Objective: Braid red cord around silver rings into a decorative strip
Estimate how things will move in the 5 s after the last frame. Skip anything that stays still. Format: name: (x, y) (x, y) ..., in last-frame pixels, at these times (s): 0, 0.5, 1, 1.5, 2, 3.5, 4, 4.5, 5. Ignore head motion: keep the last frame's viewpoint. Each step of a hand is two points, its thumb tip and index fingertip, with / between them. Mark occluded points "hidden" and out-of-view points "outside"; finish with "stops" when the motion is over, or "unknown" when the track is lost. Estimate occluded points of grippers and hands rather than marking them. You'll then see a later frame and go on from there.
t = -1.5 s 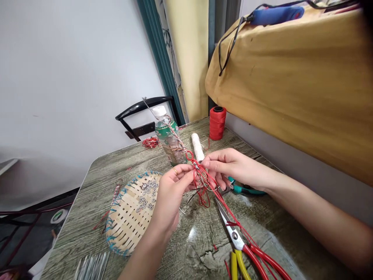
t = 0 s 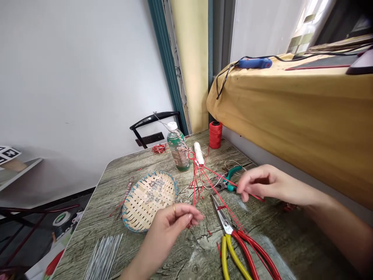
red braiding cord: (199, 170) (201, 172) (204, 176) (203, 172) (202, 170) (198, 169) (201, 170) (199, 172) (196, 170)
right hand: (243, 189)/(239, 195) (294, 239)/(288, 246) (273, 215)/(262, 215) (208, 172)/(207, 176) (206, 173)/(205, 176) (201, 171)/(197, 171) (210, 160)/(209, 164) (216, 169)/(220, 176) (207, 187)/(212, 194)

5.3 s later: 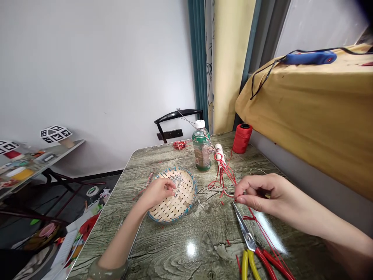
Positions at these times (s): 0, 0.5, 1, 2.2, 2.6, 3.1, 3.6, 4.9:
red braiding cord: (224, 175) (227, 173) (228, 173) (224, 174) (225, 175) (225, 174) (228, 172) (234, 173)
small silver ring bead: hidden hidden (204, 166) (240, 188) (262, 215) (254, 205) (239, 193) (234, 191)
left hand: (175, 188)/(176, 183) (172, 180)/(169, 181) (206, 168)/(204, 165) (237, 186)/(235, 187) (267, 211)/(263, 209) (262, 210)/(253, 202) (242, 195)/(234, 189) (238, 193)/(231, 187)
right hand: (237, 199)/(242, 207) (245, 184)/(247, 190) (246, 172)/(247, 180) (248, 194)/(251, 194) (265, 187)/(248, 181) (254, 194)/(255, 194) (261, 192)/(264, 195) (261, 187)/(267, 195)

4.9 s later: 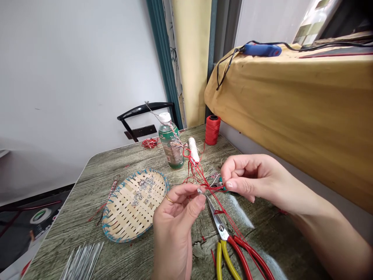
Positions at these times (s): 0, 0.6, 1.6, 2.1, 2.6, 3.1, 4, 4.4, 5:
red braiding cord: (198, 172) (198, 173) (197, 172) (200, 175) (197, 174) (195, 176) (196, 179) (198, 177) (199, 180)
small silver ring bead: (200, 191) (206, 197) (208, 174) (211, 167) (207, 174) (205, 180) (203, 190) (206, 182) (206, 181)
left hand: (204, 193)/(196, 187) (208, 199)/(201, 191) (211, 197)/(214, 191) (189, 192)/(196, 169) (192, 184)/(190, 183) (201, 192)/(200, 206) (205, 197)/(186, 180) (213, 201)/(205, 186) (202, 203)/(191, 184)
right hand: (224, 184)/(231, 191) (215, 191)/(219, 195) (210, 177)/(201, 174) (213, 169)/(203, 162) (210, 178)/(204, 173) (206, 188)/(204, 179) (204, 196)/(201, 189) (207, 186)/(207, 183) (208, 182)/(207, 183)

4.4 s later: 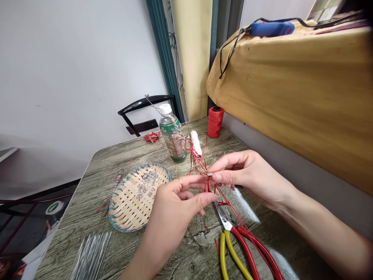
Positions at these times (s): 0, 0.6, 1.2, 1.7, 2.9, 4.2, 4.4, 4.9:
red braiding cord: (202, 170) (203, 173) (204, 171) (210, 174) stops
small silver ring bead: (210, 174) (210, 173) (203, 186) (220, 181) (216, 183) (213, 183) hidden hidden
left hand: (218, 194)/(209, 179) (206, 195)/(194, 177) (194, 190)/(199, 196) (199, 228)/(211, 242) (219, 186)/(217, 189) (215, 183)/(212, 182) (215, 182)/(210, 182) (215, 180)/(209, 183)
right hand: (211, 178)/(210, 176) (212, 174)/(211, 176) (215, 171)/(216, 173) (240, 132)/(241, 133) (221, 185)/(219, 187) (221, 183)/(220, 189) (222, 186)/(219, 190) (219, 186)/(219, 189)

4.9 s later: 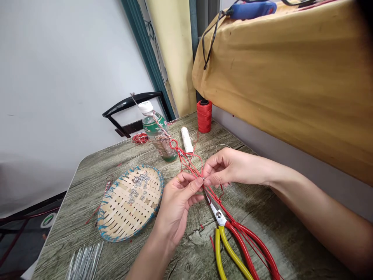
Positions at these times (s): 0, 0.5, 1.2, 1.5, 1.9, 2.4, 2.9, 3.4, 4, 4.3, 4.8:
red braiding cord: (198, 173) (197, 173) (187, 165) (186, 159) (186, 159) (187, 159) (188, 162) (188, 162) (192, 166) (195, 172) (197, 177)
left hand: (203, 178)/(198, 182) (202, 177)/(200, 177) (165, 170)/(164, 175) (161, 169)/(163, 172) (186, 158)/(186, 163) (181, 157)/(181, 163) (189, 180)/(189, 173) (188, 167)/(189, 165) (200, 212)/(211, 206) (203, 235)/(220, 230) outside
right hand: (206, 185)/(208, 187) (204, 185)/(210, 184) (197, 155)/(203, 157) (199, 144)/(210, 153) (187, 156)/(188, 162) (193, 151)/(195, 155) (198, 166)/(189, 170) (190, 165)/(191, 167) (234, 196)/(229, 205) (257, 227)/(252, 235) (258, 226)/(250, 226)

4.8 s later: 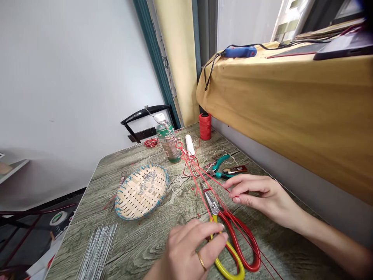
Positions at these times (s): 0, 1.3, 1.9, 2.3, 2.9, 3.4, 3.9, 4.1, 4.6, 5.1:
red braiding cord: (195, 166) (191, 162) (193, 163) (192, 164) (191, 163) (193, 161) (192, 160) (192, 158) (195, 159) (193, 164)
left hand: (216, 241)/(232, 239) (192, 166)/(193, 163) (194, 163)/(193, 163) (192, 165)/(193, 164) (189, 164)/(191, 162) (190, 168)/(191, 168) (188, 168)/(193, 167) (187, 167)/(191, 167) (195, 170)/(199, 161) (192, 187)/(199, 175)
right hand: (235, 199)/(230, 200) (196, 163)/(196, 163) (197, 164)/(198, 163) (197, 167)/(191, 166) (196, 160)/(194, 163) (211, 136)/(210, 139) (218, 130)/(219, 135) (220, 127)/(221, 132) (221, 130)/(221, 133) (219, 143)/(219, 148)

